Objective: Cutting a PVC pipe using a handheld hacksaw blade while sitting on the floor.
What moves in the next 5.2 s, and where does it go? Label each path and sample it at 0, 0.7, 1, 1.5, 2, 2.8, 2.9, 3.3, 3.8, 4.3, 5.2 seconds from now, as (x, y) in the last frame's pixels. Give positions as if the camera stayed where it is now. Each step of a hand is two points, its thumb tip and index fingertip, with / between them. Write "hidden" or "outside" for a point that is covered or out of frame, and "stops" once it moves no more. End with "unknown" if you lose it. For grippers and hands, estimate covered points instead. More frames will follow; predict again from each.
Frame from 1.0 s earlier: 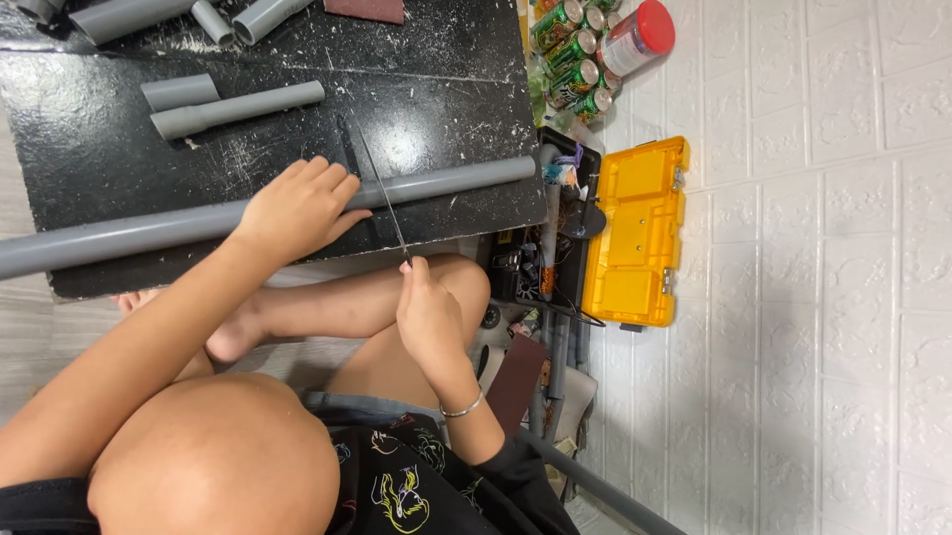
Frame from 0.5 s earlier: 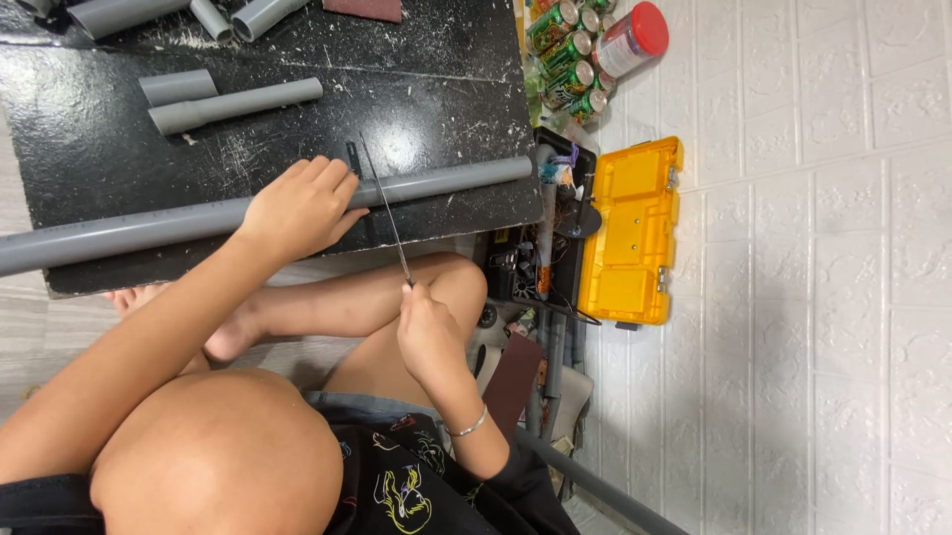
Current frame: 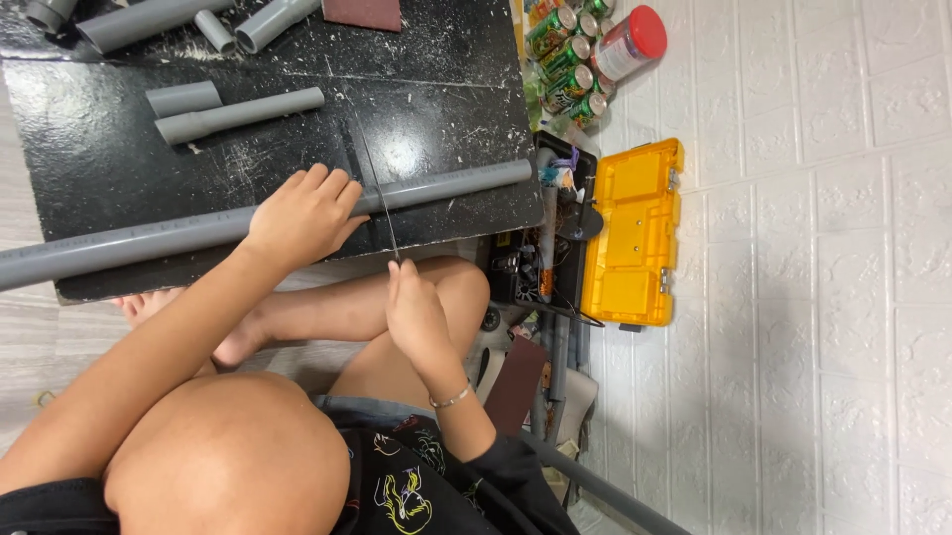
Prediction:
hacksaw blade: (378, 189) (375, 177) (377, 180) (383, 211) (384, 207) (379, 191) (383, 199) (390, 228) (377, 185) (374, 186) (374, 198)
long gray PVC pipe: (268, 220) (272, 215) (267, 216) (272, 217) (273, 218) (266, 222) (265, 223) (262, 220) (250, 223) (242, 224) (235, 229)
right hand: (392, 264)/(394, 287) (386, 249)/(391, 266) (387, 258)/(383, 275) (410, 275)/(399, 298) (400, 286)/(385, 299) (388, 269)/(403, 267) (391, 279)/(406, 276) (402, 307)/(407, 319) (387, 263)/(399, 263) (387, 258)/(396, 262) (383, 278)/(393, 280)

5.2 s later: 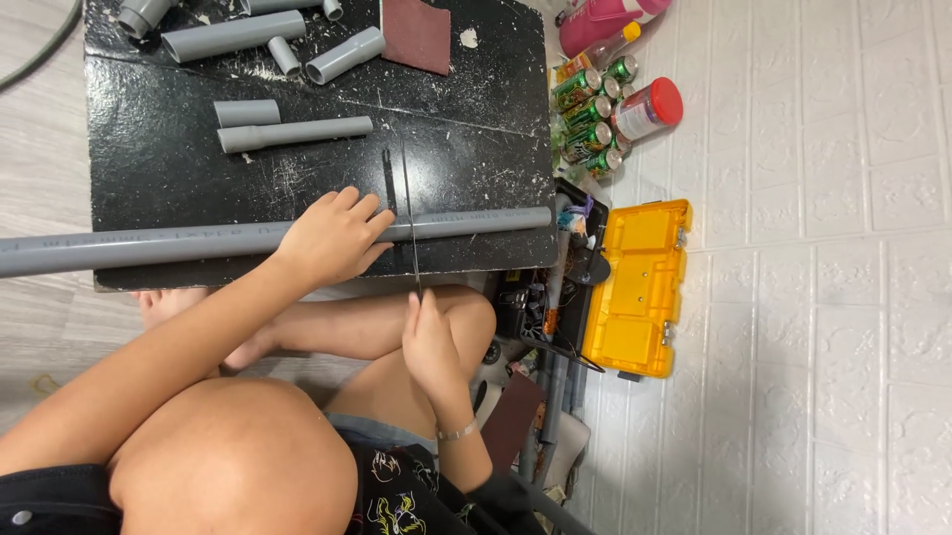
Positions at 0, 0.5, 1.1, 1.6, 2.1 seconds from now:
hacksaw blade: (411, 221) (414, 225) (408, 202) (416, 269) (414, 208)
right hand: (412, 297)/(418, 299) (392, 299)/(407, 316) (408, 271)/(417, 275) (417, 349)/(416, 358) (414, 282)/(417, 298)

